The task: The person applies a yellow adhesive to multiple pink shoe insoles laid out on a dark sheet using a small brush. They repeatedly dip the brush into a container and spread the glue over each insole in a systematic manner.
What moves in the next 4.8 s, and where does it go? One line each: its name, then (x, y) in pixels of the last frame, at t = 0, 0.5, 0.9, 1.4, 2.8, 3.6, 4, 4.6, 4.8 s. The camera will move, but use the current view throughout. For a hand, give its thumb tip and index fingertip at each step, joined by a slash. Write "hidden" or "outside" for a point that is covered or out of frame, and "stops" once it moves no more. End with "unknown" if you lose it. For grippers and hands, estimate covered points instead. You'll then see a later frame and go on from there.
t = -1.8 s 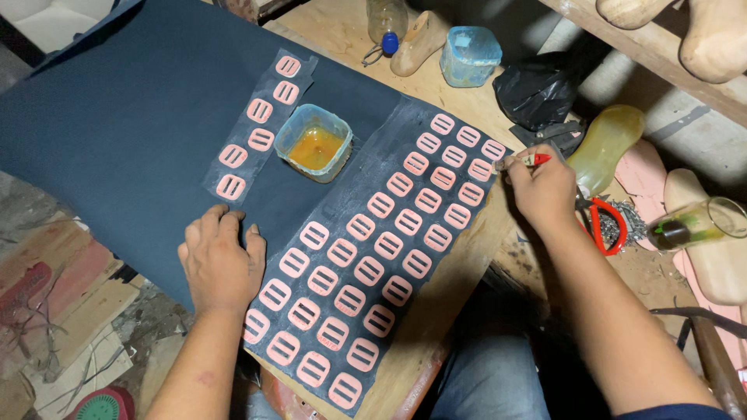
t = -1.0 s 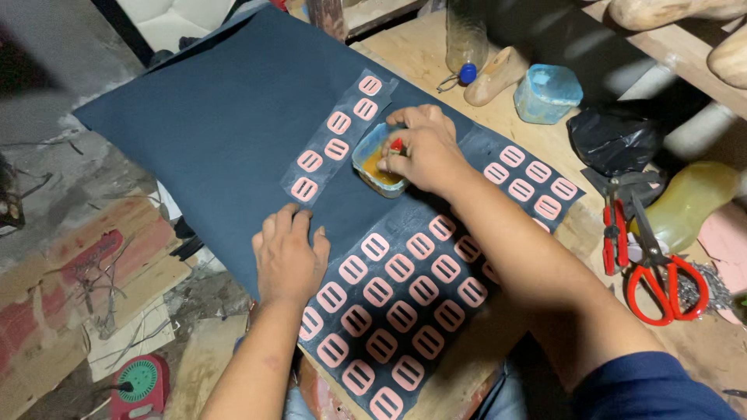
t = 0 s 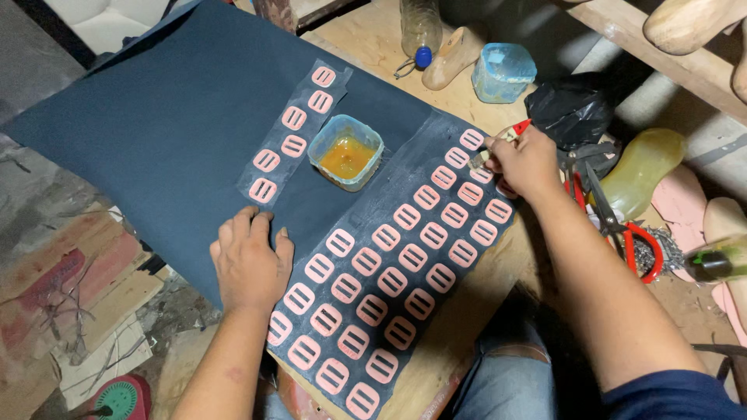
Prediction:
small red-tipped brush: (502, 140) (511, 143) (499, 147) (521, 131) (518, 159) (523, 140) (507, 148) (502, 131) (395, 131)
right hand: (491, 141)/(497, 146) (498, 151)/(505, 154) (489, 152)/(494, 155) (509, 137)/(520, 136) (507, 159)/(525, 163) (512, 141)/(513, 143) (492, 150)/(493, 155) (487, 132)/(487, 131) (385, 144)/(389, 132)

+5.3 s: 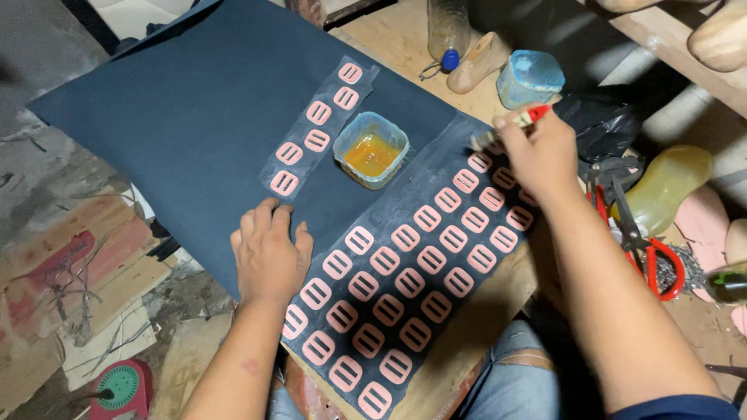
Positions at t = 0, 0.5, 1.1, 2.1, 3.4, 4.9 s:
small red-tipped brush: (514, 124) (521, 161) (552, 174) (531, 170) (518, 157) (516, 123)
right hand: (500, 120)/(509, 122) (512, 158)/(516, 161) (539, 169)/(543, 175) (522, 169)/(523, 172) (507, 155)/(509, 162) (498, 125)/(510, 127)

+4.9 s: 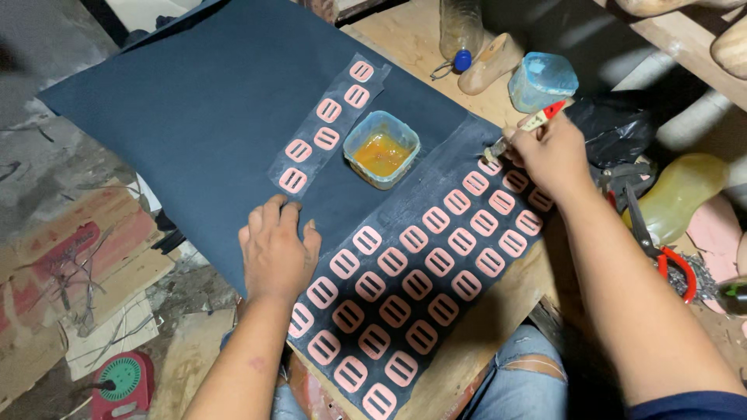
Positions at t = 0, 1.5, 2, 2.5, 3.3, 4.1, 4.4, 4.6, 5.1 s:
small red-tipped brush: (528, 126) (515, 134) (517, 134) (526, 136) (528, 160) (528, 128) (527, 135) (526, 131) (497, 138)
right hand: (509, 128)/(521, 130) (500, 143)/(515, 135) (504, 147)/(515, 142) (515, 141)/(527, 135) (514, 170)/(512, 167) (509, 137)/(517, 137) (512, 146)/(520, 145) (511, 144)/(519, 141) (492, 152)/(493, 146)

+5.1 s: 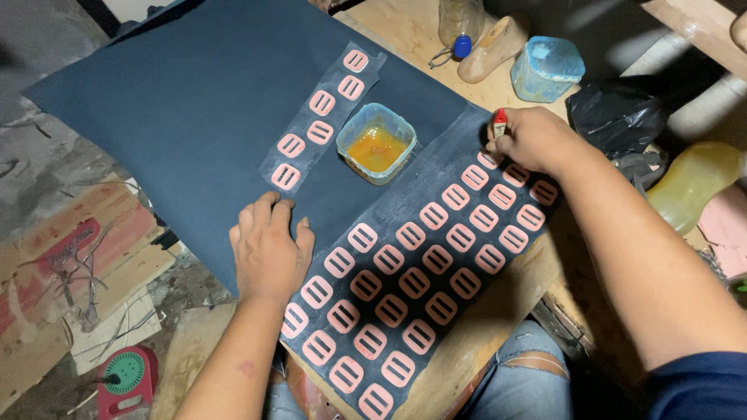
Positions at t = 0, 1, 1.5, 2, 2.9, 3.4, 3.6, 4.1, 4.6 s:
small red-tipped brush: (498, 129) (541, 144) (525, 155) (519, 156) (533, 131) (490, 104) (402, 122) (494, 133) (545, 113)
right hand: (493, 144)/(495, 137) (520, 153)/(518, 143) (505, 161)/(502, 157) (504, 167)/(499, 164) (517, 142)/(529, 141) (472, 108)/(472, 111) (389, 138)/(395, 129) (479, 150)/(484, 150) (528, 121)/(538, 116)

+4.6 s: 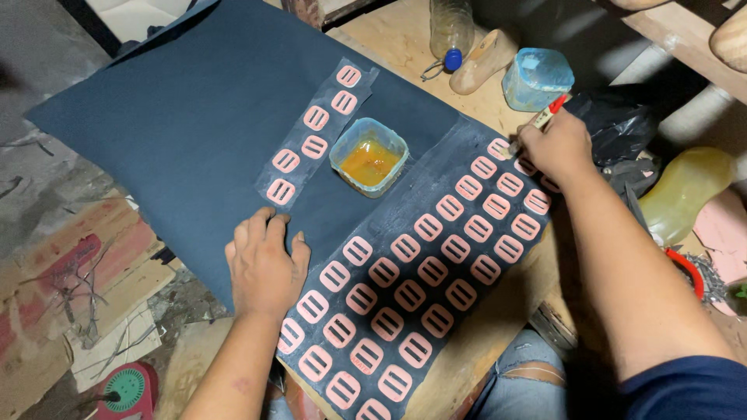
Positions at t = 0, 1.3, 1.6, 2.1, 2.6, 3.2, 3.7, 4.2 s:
small red-tipped brush: (538, 121) (534, 112) (548, 120) (548, 132) (601, 162) (544, 277) (550, 292) (547, 274)
blue tub of yellow glue: (369, 157) (369, 157) (369, 157) (369, 157) (369, 157) (369, 157) (369, 157) (302, 209)
dark sheet with pink cutouts: (294, 192) (294, 192) (294, 192) (294, 192) (294, 192) (317, 199) (302, 198) (271, 231)
left hand: (300, 237)/(286, 217) (299, 238)/(286, 219) (299, 238)/(286, 218) (300, 237)/(285, 217) (272, 266)/(257, 241) (264, 302)/(266, 286) (263, 292)/(274, 297) (165, 343)/(178, 348)
right hand: (522, 129)/(531, 124) (517, 119)/(519, 119) (528, 130)/(528, 134) (530, 133)/(542, 132) (578, 154)/(584, 154) (530, 272)/(527, 269) (535, 288)/(532, 284) (545, 270)/(538, 263)

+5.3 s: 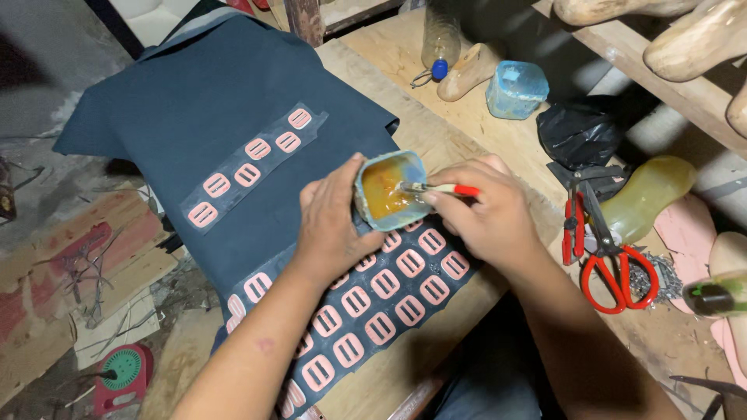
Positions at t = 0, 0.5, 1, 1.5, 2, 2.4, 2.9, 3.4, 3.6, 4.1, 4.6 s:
small red-tipped brush: (441, 190) (498, 183) (461, 205) (457, 178) (438, 194) (449, 192) (459, 189) (460, 202) (461, 204) (449, 199) (440, 172)
blue tub of yellow glue: (393, 191) (377, 173) (371, 176) stops
left hand: (385, 232)/(357, 153) (383, 208)/(334, 144) (376, 213)/(331, 157) stops
right hand: (434, 198)/(439, 184) (484, 184)/(487, 184) (455, 210)/(456, 207) (451, 176)/(456, 176) (433, 203)/(429, 199) (442, 202)/(439, 198) (457, 204)/(448, 201) (459, 210)/(449, 208) (461, 213)/(453, 208) (444, 208)/(439, 201) (431, 175)/(443, 176)

